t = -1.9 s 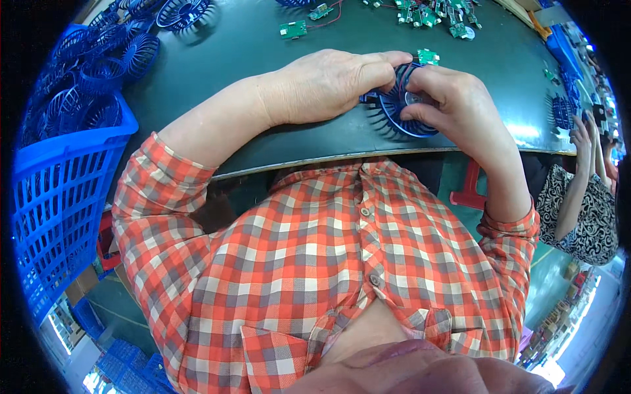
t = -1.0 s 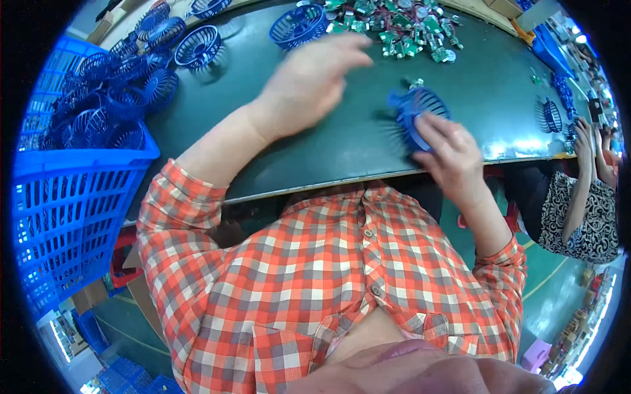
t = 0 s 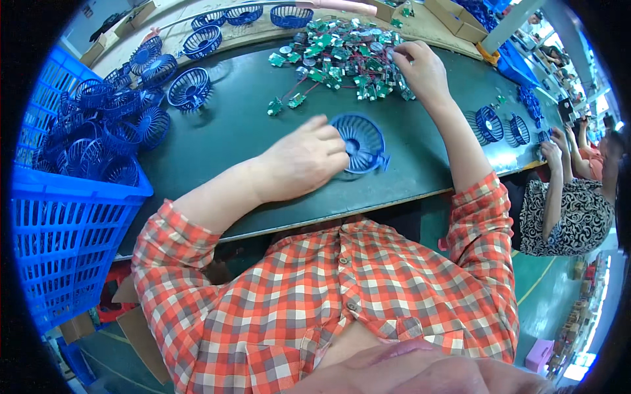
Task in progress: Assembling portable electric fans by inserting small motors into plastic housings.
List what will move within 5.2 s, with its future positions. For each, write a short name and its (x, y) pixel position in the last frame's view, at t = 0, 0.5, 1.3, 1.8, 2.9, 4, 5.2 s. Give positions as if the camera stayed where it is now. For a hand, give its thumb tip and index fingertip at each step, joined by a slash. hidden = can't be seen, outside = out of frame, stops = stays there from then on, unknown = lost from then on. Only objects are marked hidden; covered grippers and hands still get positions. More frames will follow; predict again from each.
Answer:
blue plastic fan housing: (357, 144) (351, 148) (368, 144) (352, 128) (369, 182) (336, 184) (436, 155)
small motor with wired circuit board: hidden hidden hidden (418, 88) (409, 131) (366, 177) (412, 151)
left hand: (331, 165)/(334, 162) (333, 177)/(338, 170) (326, 171)/(343, 164) (315, 166)/(326, 155) (325, 182)/(337, 174) (330, 177)/(340, 170) (200, 86)/(187, 84)
right hand: (392, 55)/(398, 52) (429, 37)/(424, 42) (423, 83)/(425, 77) (430, 78)/(428, 78) (407, 108)/(408, 97) (376, 186)/(362, 170) (400, 178)/(407, 155)

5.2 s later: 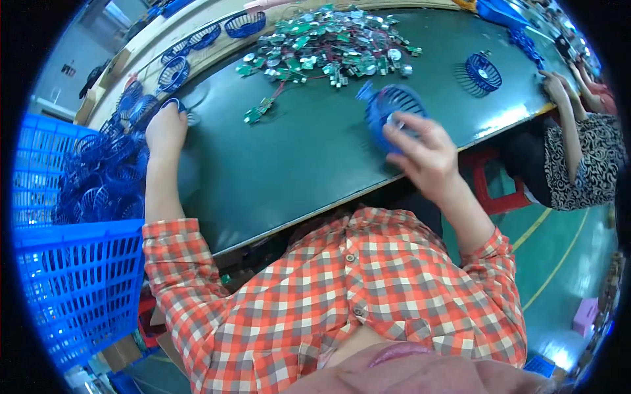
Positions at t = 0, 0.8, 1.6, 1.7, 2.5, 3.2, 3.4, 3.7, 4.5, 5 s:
blue plastic fan housing: (396, 117) (445, 71) (445, 71) (445, 71) hidden hidden hidden hidden hidden hidden
blue plastic fan housing: (175, 108) (336, 144) (347, 150) (355, 167) (350, 179) (349, 173) (348, 168) (347, 170) (375, 142) (465, 76)
small motor with wired circuit board: (395, 121) (469, 81) hidden hidden hidden hidden hidden hidden hidden hidden
small motor with wired circuit board: hidden hidden hidden hidden (378, 133) (382, 125) (338, 164) (322, 174) (356, 148) hidden
left hand: (188, 112)/(176, 113) (322, 180)/(326, 162) (322, 166)/(332, 145) (326, 175)/(337, 160) (312, 184)/(325, 174) (313, 179)/(323, 170) (314, 174)/(323, 164) (322, 174)/(324, 165) (267, 115)/(269, 97) (186, 87)/(180, 85)
right hand: (395, 154)/(391, 127) (378, 43)/(383, 40) outside (385, 12)/(387, 10) (392, 142)/(387, 115) (396, 132)/(398, 114) (370, 164)/(363, 144) (358, 179)/(346, 161) (388, 175)/(376, 148) (460, 87)/(465, 73)

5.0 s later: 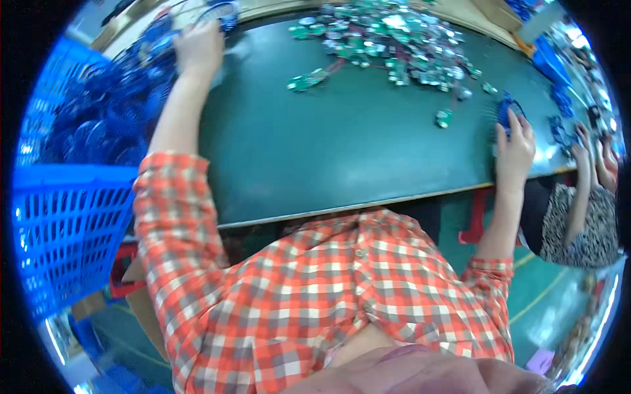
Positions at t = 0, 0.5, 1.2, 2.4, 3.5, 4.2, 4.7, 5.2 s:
blue plastic fan housing: (217, 18) (383, 147) (383, 144) (374, 155) (393, 165) (394, 166) (397, 161) (428, 136)
small motor with wired circuit board: hidden hidden (457, 59) (447, 145) (395, 164) (395, 164) (391, 162) (423, 138)
left hand: (223, 32)/(217, 29) (359, 173)/(359, 169) (354, 171)/(371, 136) (333, 156)/(350, 136) (360, 164)/(363, 156) (354, 160)/(364, 154) (340, 133)/(351, 107) (214, 85)/(202, 77)
right hand: (503, 124)/(511, 113) (472, 80)/(475, 75) (450, 60)/(460, 54) (447, 154)/(451, 136) (403, 172)/(392, 154) (397, 174)/(392, 152) (398, 193)/(390, 164) (419, 167)/(422, 142)

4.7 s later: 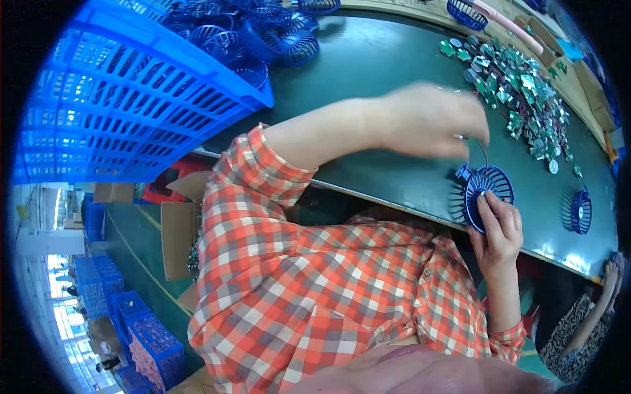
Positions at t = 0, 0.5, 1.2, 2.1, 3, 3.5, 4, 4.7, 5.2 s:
blue plastic fan housing: (488, 198) (520, 189) (582, 236) stops
blue plastic fan housing: hidden hidden (415, 62) (397, 79) (395, 92) (424, 98) (464, 163) (467, 188) (454, 183)
small motor with wired circuit board: (483, 196) (516, 189) (581, 237) stops
small motor with wired circuit board: hidden hidden hidden hidden (467, 71) (511, 154) (475, 139) (512, 184) (495, 179)
left hand: (458, 150)/(475, 133) (347, 53)/(336, 40) (415, 58)/(416, 44) (389, 62)/(378, 59) (381, 108)/(405, 87) (367, 98)/(380, 88) (405, 150)/(419, 144) (416, 174)/(429, 166) (415, 178)/(429, 170)
right hand: (473, 227)/(481, 198) (498, 212)/(512, 192) (561, 142)/(565, 133) (527, 129)/(530, 103) (484, 91)/(472, 79) (512, 99)/(504, 108) (485, 162)/(501, 150) (508, 200)/(513, 178) (495, 189)/(503, 170)

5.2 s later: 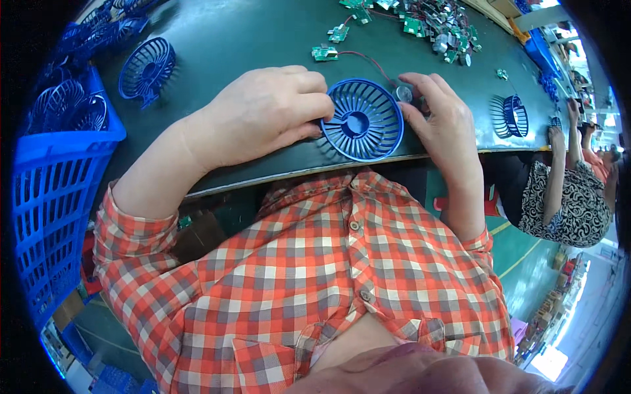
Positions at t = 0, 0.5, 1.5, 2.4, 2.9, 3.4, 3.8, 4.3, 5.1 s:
blue plastic fan housing: (361, 120) (347, 121) (438, 98) (505, 101) (505, 101) hidden hidden hidden hidden
blue plastic fan housing: (147, 69) (147, 69) hidden (337, 64) (369, 159) (369, 154) (370, 142) (372, 130) (370, 110)
small motor with wired circuit board: (403, 94) (364, 119) (434, 97) hidden hidden hidden hidden hidden hidden
small motor with wired circuit board: hidden hidden hidden hidden hidden (433, 94) (436, 84) (441, 95) (514, 30)
left hand: (309, 131)/(321, 115) (320, 125)/(325, 111) (194, 68)/(185, 48) (309, 97)/(313, 73) (325, 157)/(340, 145) (320, 153)/(336, 140) (317, 141)/(332, 130) (320, 135)/(332, 122) (309, 119)/(322, 104)
right hand: (406, 103)/(408, 81) (379, 129)/(359, 106) (435, 124)/(436, 98) outside (417, 9)/(418, 4) (467, 52)/(465, 49) (492, 64)/(489, 60) (515, 66)/(512, 62) (553, 30)/(549, 24)

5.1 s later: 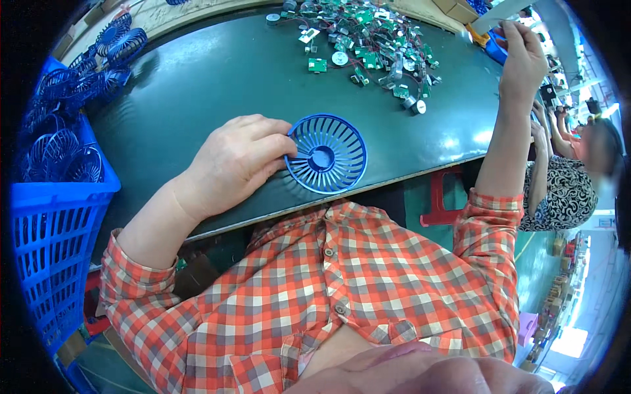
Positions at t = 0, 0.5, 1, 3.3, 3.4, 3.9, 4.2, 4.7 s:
blue plastic fan housing: (325, 154) (323, 179) (322, 181) (465, 112) (472, 111) stops
blue plastic fan housing: hidden hidden hidden (234, 72) (264, 114) (290, 109) (336, 168) (336, 157)
small motor with wired circuit board: (464, 37) (365, 112) (360, 118) hidden hidden hidden hidden hidden
small motor with wired circuit board: hidden hidden hidden (410, 104) (410, 104) (432, 77) (362, 95) (338, 157)
left hand: (278, 165)/(287, 151) (282, 181)/(292, 170) (284, 184)/(292, 173) (207, 46)/(216, 34) (249, 84)/(256, 72) (265, 143)/(276, 107) (291, 177)/(304, 160) (296, 167)/(305, 156)
right hand: (503, 25)/(498, 20) (390, 70)/(387, 64) (357, 121)/(358, 112) (455, 119)/(463, 108) (448, 113)/(457, 102) (427, 80)/(435, 73) (364, 106)/(370, 85) (347, 166)/(334, 150)

